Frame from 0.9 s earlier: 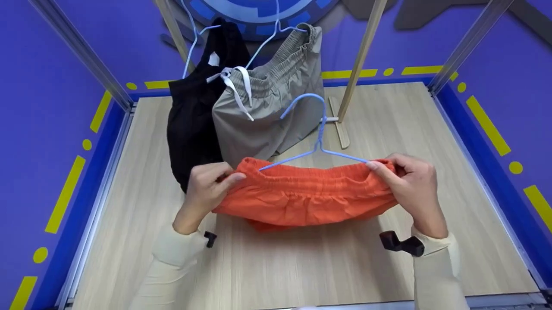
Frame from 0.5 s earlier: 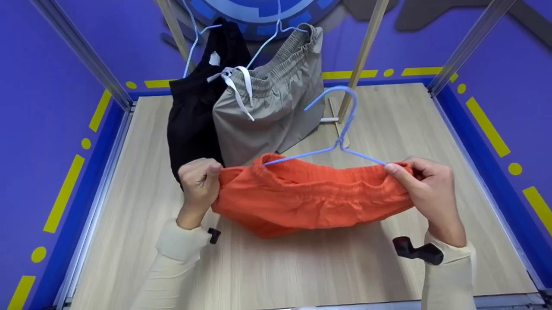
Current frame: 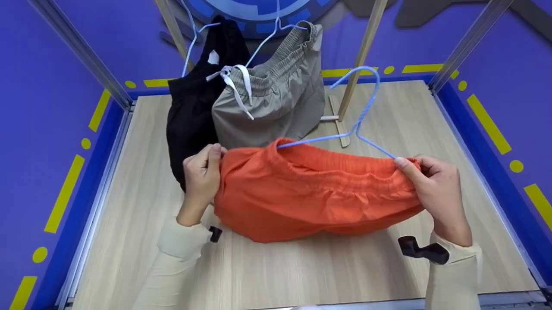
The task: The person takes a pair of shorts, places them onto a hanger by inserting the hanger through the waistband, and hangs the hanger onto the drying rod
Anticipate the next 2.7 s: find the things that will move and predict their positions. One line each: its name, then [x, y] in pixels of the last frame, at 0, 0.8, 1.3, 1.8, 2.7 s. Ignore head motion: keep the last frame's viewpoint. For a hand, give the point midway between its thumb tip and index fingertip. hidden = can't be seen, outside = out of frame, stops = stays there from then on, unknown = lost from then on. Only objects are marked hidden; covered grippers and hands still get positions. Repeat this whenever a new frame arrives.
orange shorts: [315, 195] [368, 134] [367, 106] [342, 96] hidden
light blue wire hanger: [355, 129] [412, 82] [396, 41] [365, 15] hidden
right hand: [405, 171] [434, 155] [404, 115] [376, 85] unknown

